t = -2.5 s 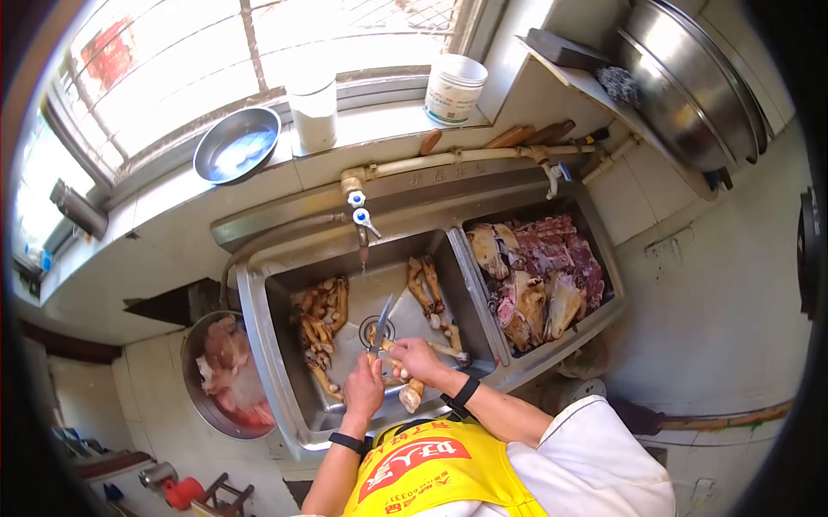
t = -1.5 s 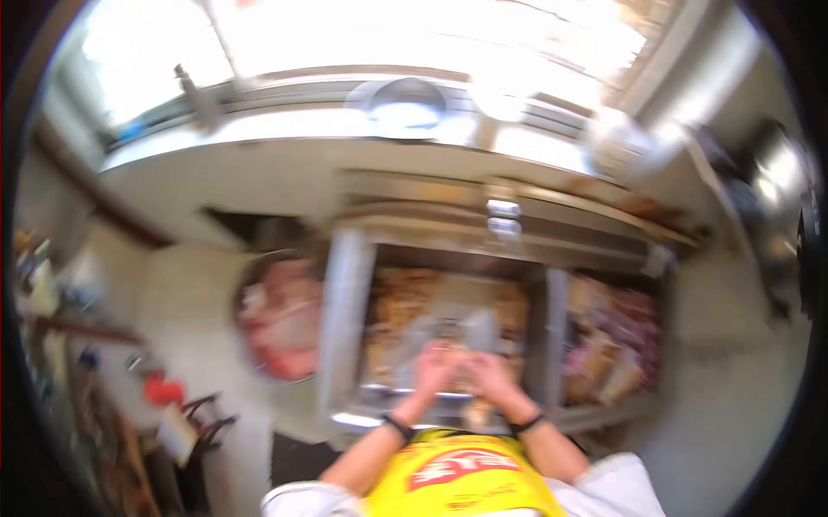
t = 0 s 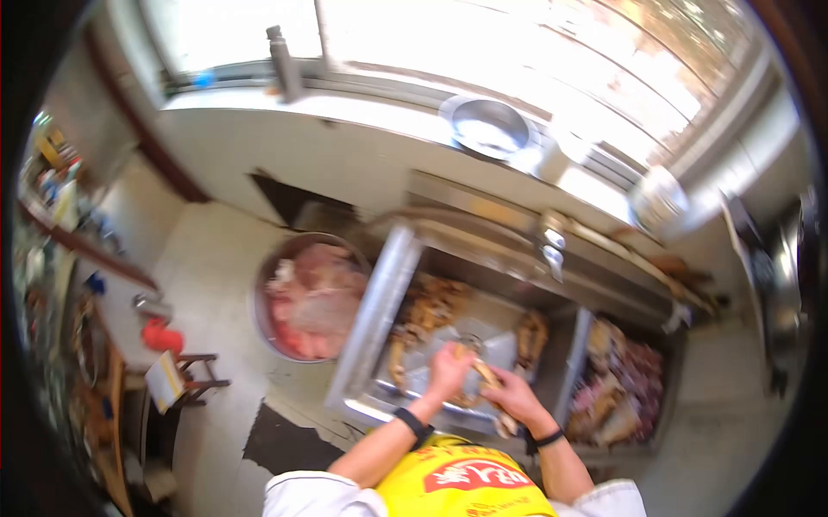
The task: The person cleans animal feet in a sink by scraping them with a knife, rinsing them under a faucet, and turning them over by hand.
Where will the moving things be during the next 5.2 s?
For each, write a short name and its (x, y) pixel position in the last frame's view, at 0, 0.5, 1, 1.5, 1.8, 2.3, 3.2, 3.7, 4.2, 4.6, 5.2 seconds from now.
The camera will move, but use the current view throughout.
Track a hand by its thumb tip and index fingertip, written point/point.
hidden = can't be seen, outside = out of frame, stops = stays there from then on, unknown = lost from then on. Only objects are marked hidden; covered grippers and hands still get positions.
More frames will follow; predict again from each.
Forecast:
knife with wooden handle: hidden (508, 393) (506, 453) (502, 466) (503, 463) (504, 460) (506, 459) (503, 444) (502, 435) (506, 380) (483, 357)
singed animal foot: (490, 381) (525, 423) (530, 477) (533, 490) (530, 491) (516, 490) (511, 487) (503, 485) (512, 463) (514, 397) (502, 364)
left hand: (474, 354)/(466, 353) (488, 410)/(487, 400) (487, 461)/(490, 450) (491, 469)/(490, 464) (492, 463)/(492, 459) (493, 456)/(495, 451) (495, 456)/(497, 450) (484, 441)/(488, 435) (482, 440)/(485, 432) (485, 390)/(484, 383) (472, 365)/(470, 358)
right hand: (482, 392)/(483, 371) (525, 418)/(518, 414) (531, 469)/(525, 470) (534, 483)/(530, 487) (534, 486)/(529, 484) (523, 486)/(518, 477) (516, 485)/(512, 473) (506, 483)/(503, 472) (513, 453)/(509, 449) (510, 394)/(506, 400) (502, 356)/(497, 355)

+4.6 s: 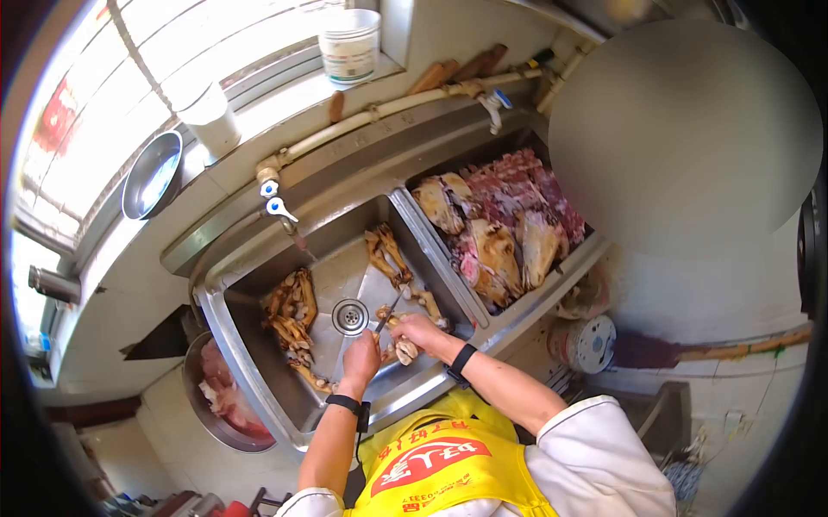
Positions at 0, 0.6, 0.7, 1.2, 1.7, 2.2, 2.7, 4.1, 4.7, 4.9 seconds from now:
knife with wooden handle: (384, 319) (364, 311) (364, 310) (364, 303) (361, 316) (362, 313) (363, 298) (363, 294) (363, 299) (355, 291)
singed animal foot: (399, 331) (377, 304) (376, 304) (376, 305) (376, 303) (378, 304) (380, 302) (375, 306) stops
left hand: (376, 345)/(370, 341) (361, 326)/(355, 323) (361, 325)/(355, 321) (361, 322)/(356, 317) (359, 335)/(354, 330) (361, 329)/(355, 326) (363, 321)/(358, 320) (366, 316)/(356, 311) (362, 320)/(355, 317) (357, 314)/(352, 314)
right hand: (392, 332)/(396, 339) (369, 300)/(369, 300) (368, 300)/(367, 300) (368, 305)/(367, 302) stops

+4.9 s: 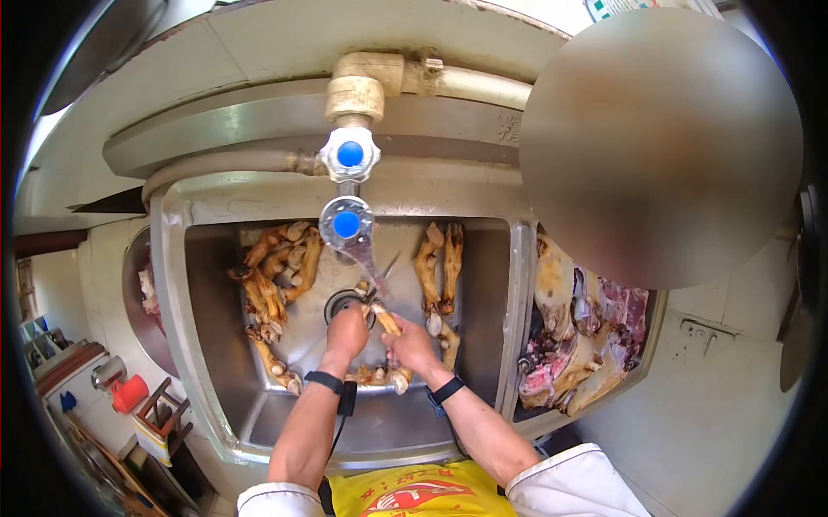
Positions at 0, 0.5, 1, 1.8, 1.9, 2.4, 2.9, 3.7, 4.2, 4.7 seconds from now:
knife with wooden handle: (374, 290) (330, 333) (276, 388) (270, 390) (260, 393) (241, 406) (258, 417) (370, 477) outside outside
singed animal foot: (389, 326) (376, 391) (316, 438) (326, 438) (322, 435) (300, 420) (328, 437) (414, 483) outside outside
small scrap of tissue: hidden hidden hidden (348, 301) (349, 295) (360, 272) (372, 326) hidden hidden hidden
left hand: (362, 322)/(356, 316) (347, 345)/(341, 335) (301, 407)/(307, 406) (300, 422)/(299, 417) (293, 423)/(292, 418) (287, 431)/(277, 421) (309, 446)/(299, 436) (387, 490)/(400, 481) outside outside
right hand: (385, 337)/(388, 313) (380, 406)/(371, 391) (306, 457)/(317, 461) (351, 343)/(356, 340) (347, 323)/(352, 315) (357, 289)/(369, 278) (398, 333)/(387, 332) (591, 471)/(591, 467) outside/(455, 514) outside

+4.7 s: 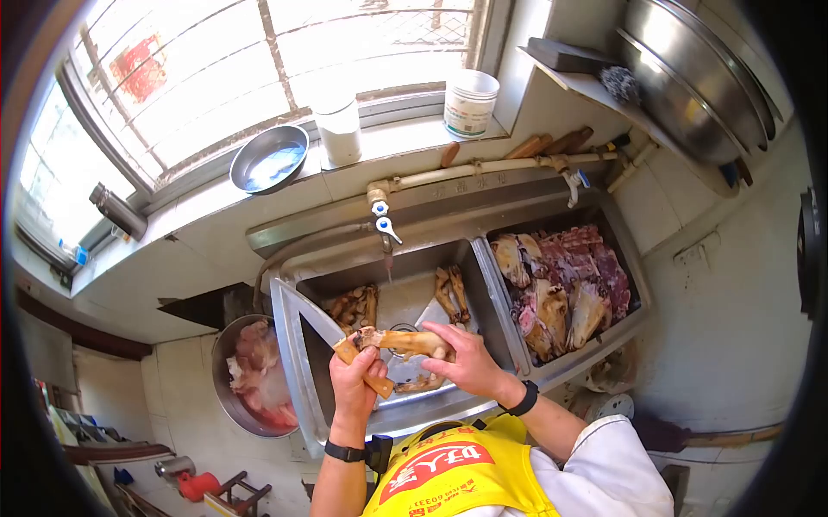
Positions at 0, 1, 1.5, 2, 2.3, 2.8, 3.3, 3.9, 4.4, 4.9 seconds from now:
knife with wooden handle: (325, 326) (333, 327) (391, 340) (410, 338) (405, 337) (414, 329) (411, 335) (408, 326) (391, 328) (353, 325)
singed animal foot: (404, 341) (407, 362) (411, 341) (426, 342) (425, 341) (431, 338) (433, 331) (421, 343) (422, 348) (423, 338)
left hand: (372, 348)/(369, 334) (371, 344)/(375, 338) (386, 360)/(380, 347) (399, 367)/(392, 351) (396, 363)/(390, 350) (405, 361)/(397, 354) (403, 366)/(394, 361) (403, 355)/(395, 349) (409, 349)/(404, 345) (397, 337)/(395, 335)
right hand: (430, 362)/(427, 326) (422, 377)/(412, 354) (411, 358)/(424, 342) (424, 357)/(433, 341) (427, 355)/(436, 340) (434, 354)/(440, 343) (438, 342)/(439, 335) (425, 357)/(427, 349) (430, 356)/(430, 347) (436, 341)/(436, 327)

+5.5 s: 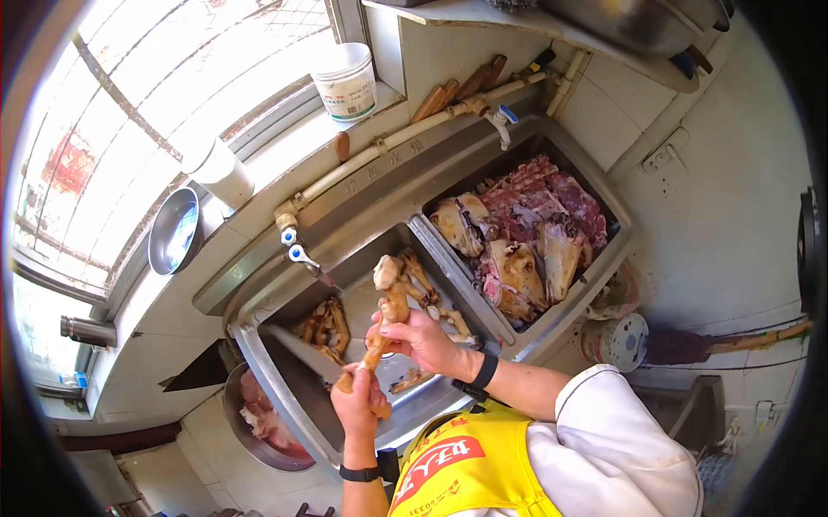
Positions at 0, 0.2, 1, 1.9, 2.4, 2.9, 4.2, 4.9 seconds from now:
knife with wooden handle: (318, 361) (322, 358) (352, 382) (351, 378) (348, 366) (349, 351) (319, 376) (326, 408)
singed animal foot: (387, 317) (403, 305) (399, 339) (392, 346) (386, 342) (386, 338) (380, 378) (386, 425)
left hand: (358, 370)/(359, 366) (356, 374)/(356, 372) (355, 401)/(350, 404) (355, 384)/(344, 393) (350, 373)/(343, 382) (354, 362)/(351, 370) (337, 384)/(355, 394) (356, 434)/(358, 423)
right hand: (387, 328)/(376, 319) (398, 322)/(392, 314) (410, 347)/(399, 334) (401, 356)/(395, 343) (395, 352)/(392, 337) (395, 351)/(395, 337) (395, 382)/(391, 377) (401, 425)/(397, 420)

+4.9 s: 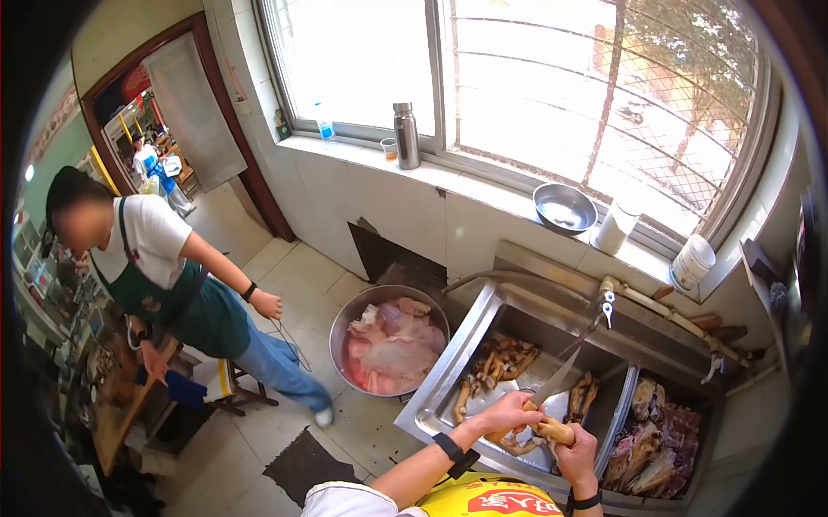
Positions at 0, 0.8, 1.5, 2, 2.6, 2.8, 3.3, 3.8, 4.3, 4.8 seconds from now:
knife with wooden handle: (550, 385) (571, 385) (586, 397) (586, 400) (571, 401) (562, 398) (581, 398) (538, 372) (549, 379) (559, 360)
singed animal foot: (558, 430) (582, 438) (601, 400) (595, 397) (593, 404) (589, 407) (598, 403) (599, 401) (615, 361) (614, 303)
left hand: (544, 415)/(544, 413) (568, 421)/(571, 417) (593, 409)/(587, 412) (592, 406)/(589, 417) (567, 413)/(559, 417) (559, 410)/(552, 409) (578, 411)/(571, 417) (539, 390)/(534, 389) (538, 387)/(534, 383) (546, 366)/(544, 364)
right hand: (560, 440)/(563, 435) (573, 458)/(572, 447) (602, 406)/(607, 397) (599, 400)/(604, 390) (599, 405)/(601, 399) (596, 411)/(598, 404) (603, 405)/(606, 397) (603, 405)/(606, 398) (619, 367)/(623, 351) (614, 310)/(620, 296)

